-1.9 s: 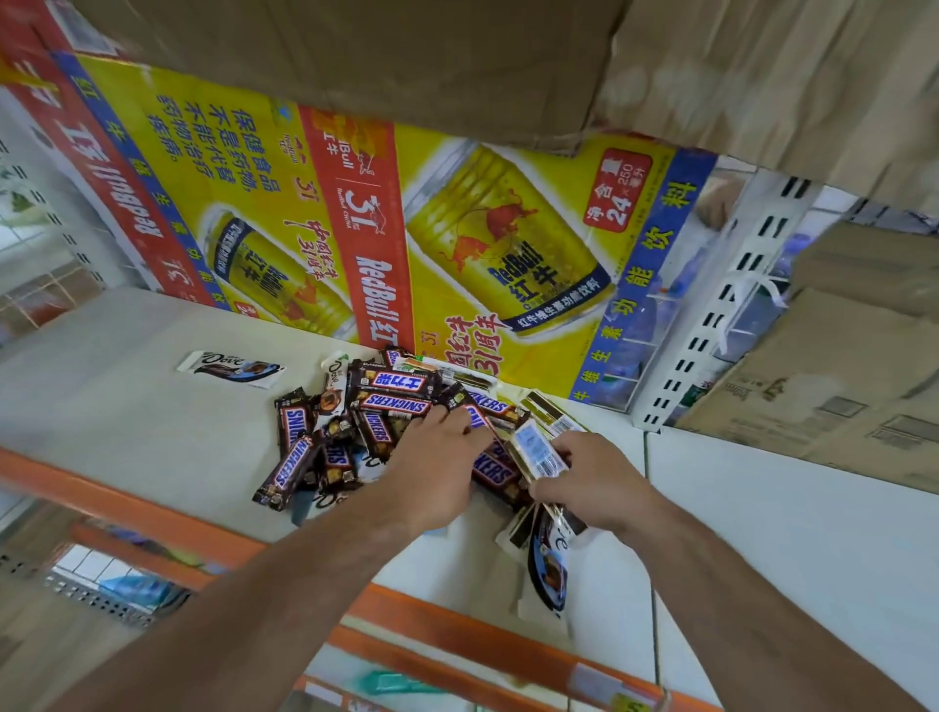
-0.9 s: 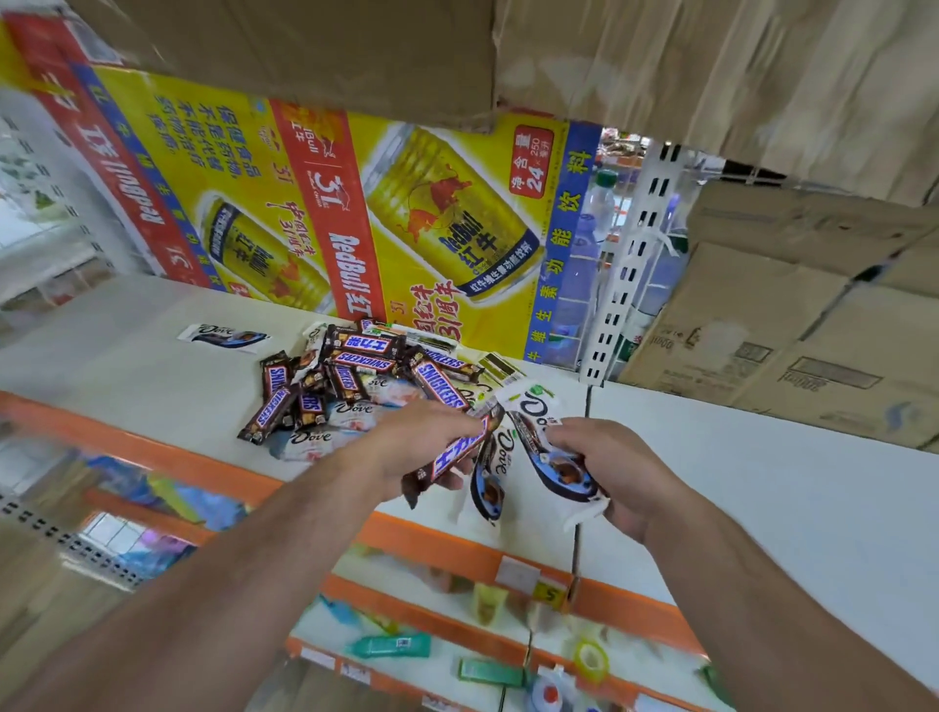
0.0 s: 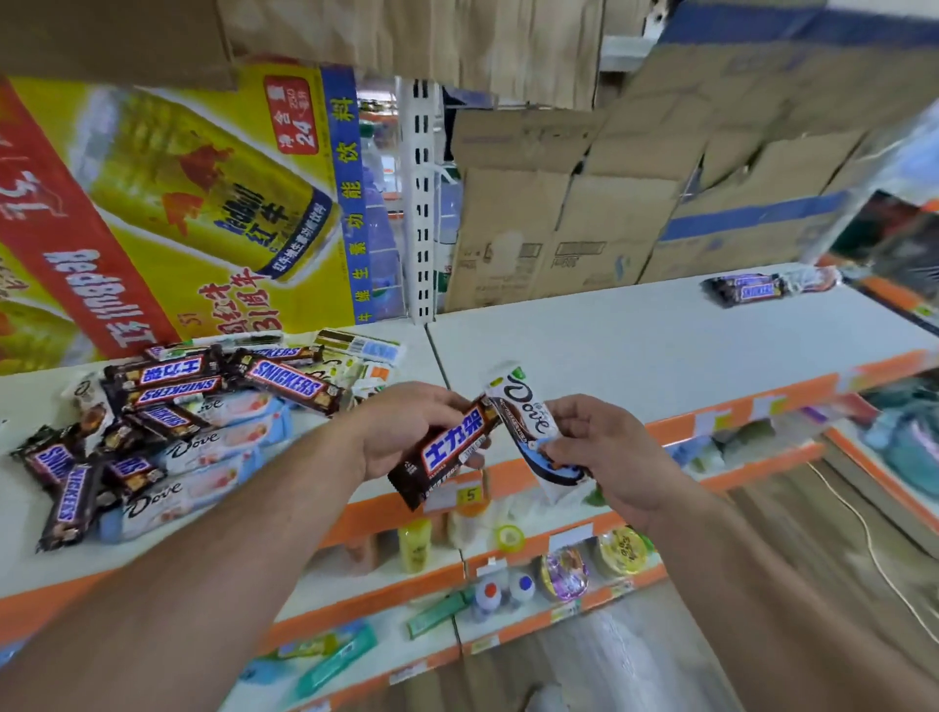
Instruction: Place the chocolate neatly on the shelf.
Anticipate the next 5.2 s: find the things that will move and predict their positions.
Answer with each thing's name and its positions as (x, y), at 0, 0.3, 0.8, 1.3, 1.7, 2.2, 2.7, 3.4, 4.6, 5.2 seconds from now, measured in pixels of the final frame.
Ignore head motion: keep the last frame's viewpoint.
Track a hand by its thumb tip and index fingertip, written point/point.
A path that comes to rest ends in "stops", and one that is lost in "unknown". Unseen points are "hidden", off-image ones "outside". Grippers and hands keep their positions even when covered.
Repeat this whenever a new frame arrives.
large Snickers bar: (445, 451) (544, 449) (777, 435) (853, 376) (824, 322) (798, 291) (804, 279) (832, 278) (802, 301) (782, 294)
white and blue Dove bar: (534, 427) (636, 433) (864, 425) (914, 386) (874, 330) (842, 307) (811, 293) (820, 296) stops
left hand: (461, 432)/(481, 430) (565, 429)/(580, 432) (795, 411)/(822, 418) (884, 361)/(901, 363) (852, 304)/(860, 308) (813, 276)/(816, 275) (809, 264)/(808, 269) (825, 268)/(808, 272) (813, 304)/(810, 304) (780, 294)/(773, 287)
right hand: (545, 451)/(535, 426) (657, 455)/(647, 429) (917, 445)/(906, 421) outside (910, 334)/(908, 318) (871, 302)/(869, 293) (838, 284)/(840, 280) (853, 267)/(862, 279) (818, 289)/(816, 282) (795, 294)/(785, 297)

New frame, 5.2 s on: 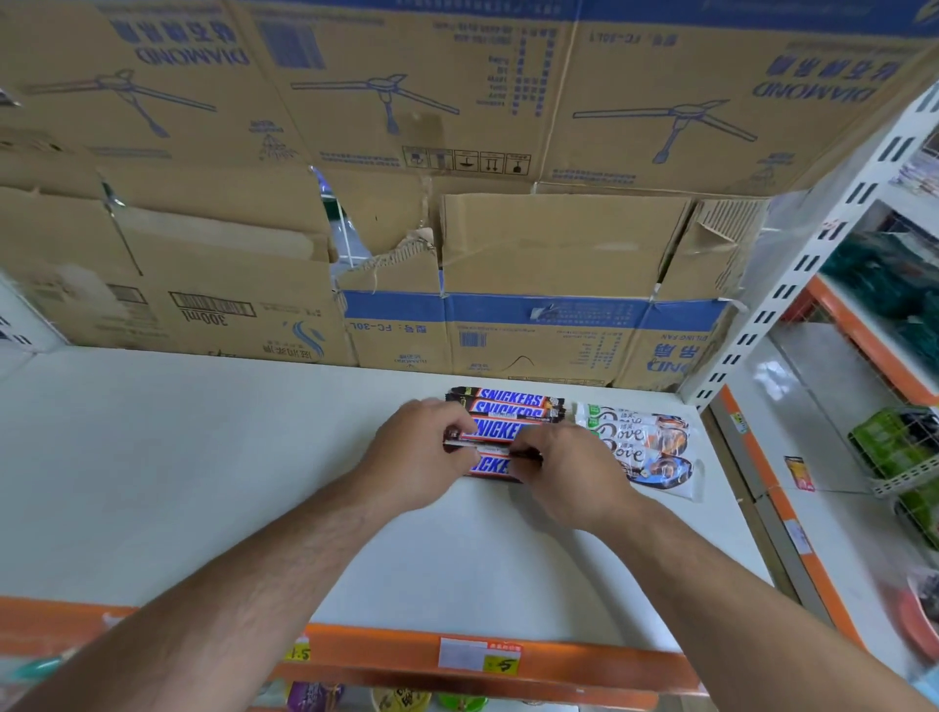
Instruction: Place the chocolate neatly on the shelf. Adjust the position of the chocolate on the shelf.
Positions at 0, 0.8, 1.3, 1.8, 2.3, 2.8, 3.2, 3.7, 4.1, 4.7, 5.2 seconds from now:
left hand: (474, 449)/(473, 432) (433, 434)/(436, 403) (390, 499)/(392, 443) (171, 651)/(171, 564) outside outside outside outside outside outside outside
right hand: (512, 455)/(508, 453) (514, 459)/(530, 442) (424, 559)/(437, 501) (242, 680)/(251, 593) outside outside outside outside outside outside outside

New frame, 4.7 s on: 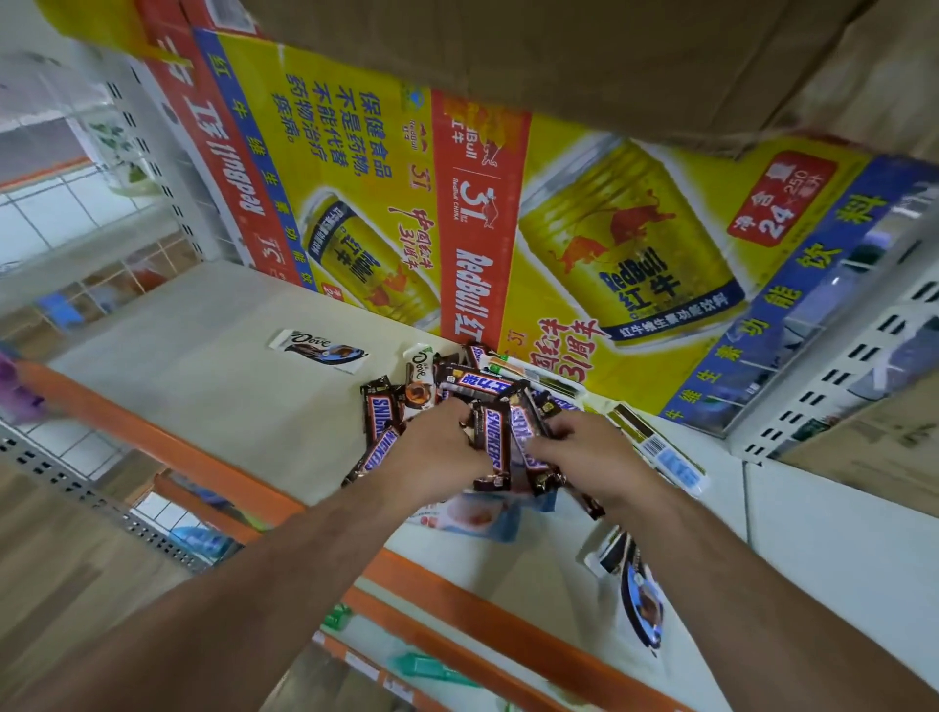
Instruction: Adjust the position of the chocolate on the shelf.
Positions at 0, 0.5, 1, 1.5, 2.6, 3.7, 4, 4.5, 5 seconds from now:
small Snickers bar: (493, 445) (659, 522) (854, 638) outside outside outside outside outside outside
medium Snickers bar: (546, 445) (710, 516) (902, 636) outside outside outside outside outside outside
left hand: (486, 462)/(480, 436) (638, 524)/(627, 527) (813, 622)/(828, 633) outside outside outside outside outside outside
right hand: (526, 446)/(531, 451) (710, 565)/(693, 533) (927, 657)/(893, 652) outside outside outside outside outside outside

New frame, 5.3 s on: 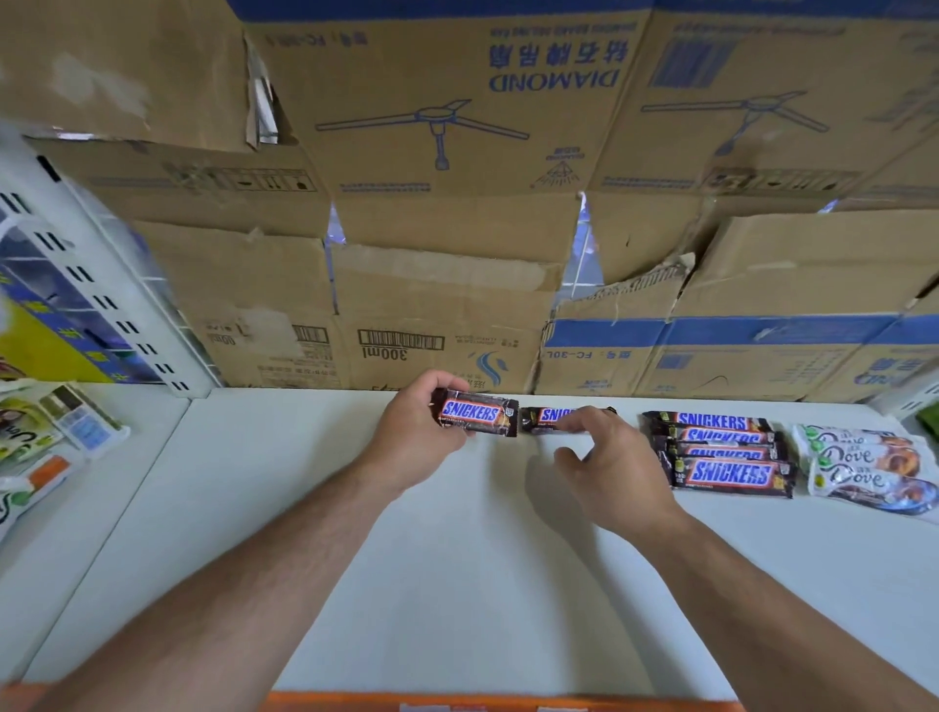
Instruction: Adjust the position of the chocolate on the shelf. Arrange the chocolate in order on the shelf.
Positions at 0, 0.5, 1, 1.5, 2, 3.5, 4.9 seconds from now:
small Snickers bar: (475, 413) (472, 409) (478, 413) (492, 429) (462, 418) (469, 413) (469, 413)
left hand: (463, 442)/(469, 395) (473, 435)/(472, 386) (462, 440)/(472, 387) (473, 455)/(482, 399) (450, 431)/(456, 399) (316, 673)/(305, 575) outside
right hand: (565, 448)/(557, 426) (557, 445)/(550, 423) (543, 433)/(540, 418) (528, 443)/(523, 434) (546, 460)/(540, 433) (390, 701)/(392, 605) outside

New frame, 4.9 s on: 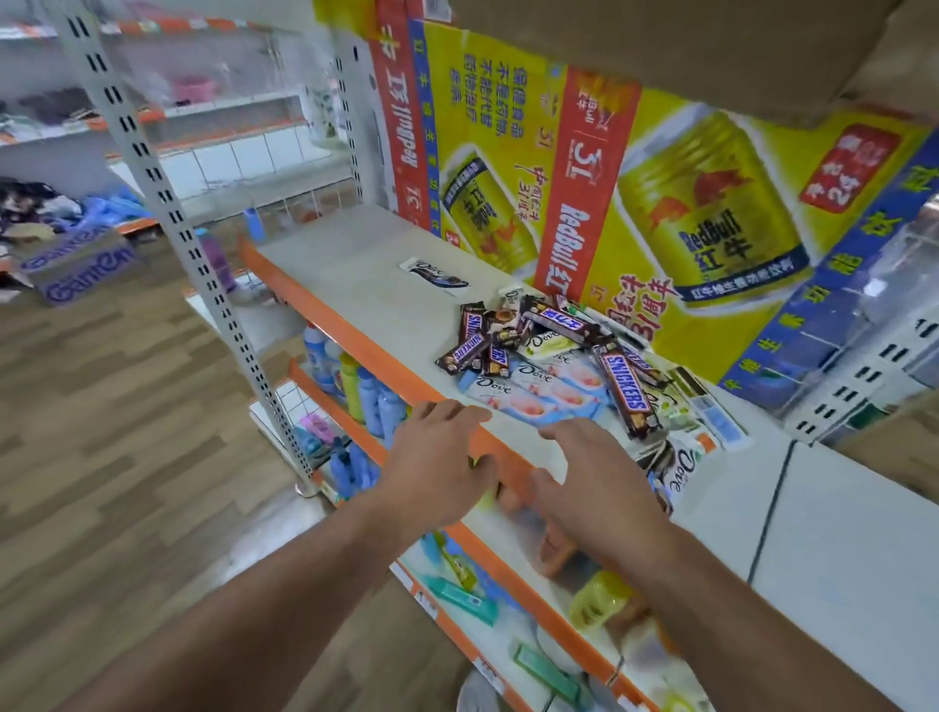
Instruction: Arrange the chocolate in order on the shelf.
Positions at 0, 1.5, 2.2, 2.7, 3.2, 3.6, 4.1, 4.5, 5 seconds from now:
medium Snickers bar: (560, 320) (544, 346) (576, 381) (701, 497) outside outside outside outside outside
white and brown Dove bar: (506, 311) (500, 296) (532, 287) (616, 418) (893, 676) outside outside outside outside
left hand: (491, 451)/(487, 405) (487, 311)/(528, 307) (547, 305)/(545, 297) (663, 433)/(655, 432) (906, 662)/outside outside outside outside outside
right hand: (533, 463)/(538, 422) (532, 342)/(547, 346) (568, 373)/(576, 366) (712, 494)/(705, 493) outside outside outside outside outside

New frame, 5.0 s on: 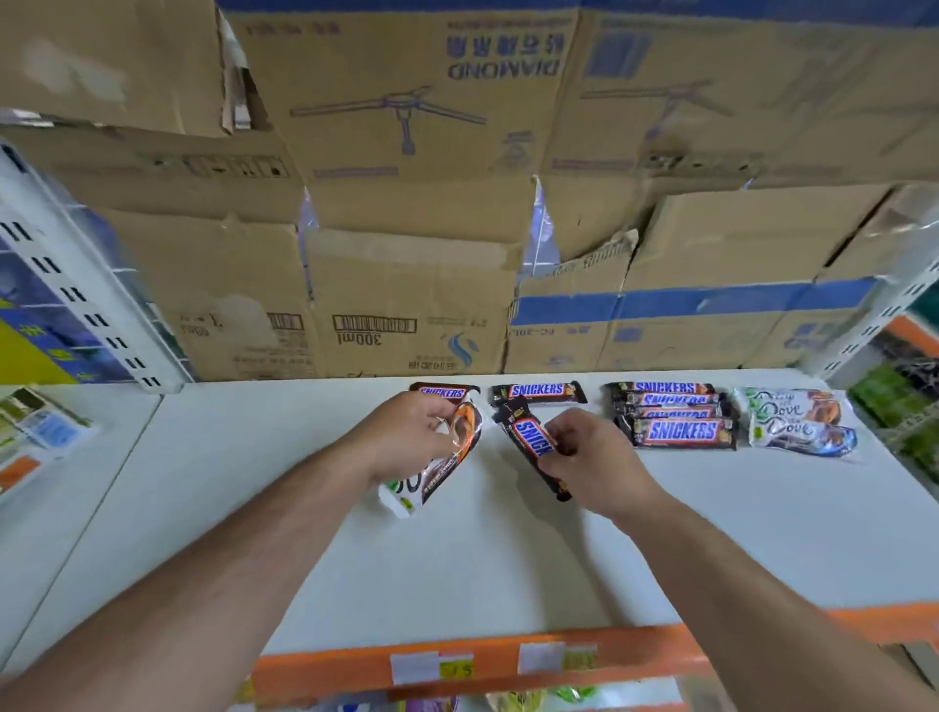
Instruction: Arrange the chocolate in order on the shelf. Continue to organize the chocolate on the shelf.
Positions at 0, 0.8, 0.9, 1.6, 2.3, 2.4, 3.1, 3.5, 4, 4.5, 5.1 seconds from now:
medium Snickers bar: (534, 445) (531, 406) stops
white and brown Dove bar: (436, 461) (452, 438) (453, 441) (515, 447) (644, 479) (677, 475) (811, 445) (789, 440) (804, 440) (804, 440) hidden
left hand: (462, 440)/(472, 432) (466, 431)/(483, 404) (461, 431)/(476, 405) (490, 432)/(500, 437) (603, 441)/(602, 428) (632, 447)/(634, 419) (778, 437)/(760, 402) (767, 437)/(749, 401) (731, 480)/(703, 429) (505, 578)/(484, 503) outside
right hand: (545, 460)/(544, 446) (554, 392)/(550, 383) (540, 382)/(540, 395) (534, 462)/(543, 456) (673, 492)/(677, 486) (705, 487)/(710, 480) (853, 445)/(870, 446) (843, 439)/(859, 432) (785, 504)/(771, 465) (559, 605)/(544, 530) outside

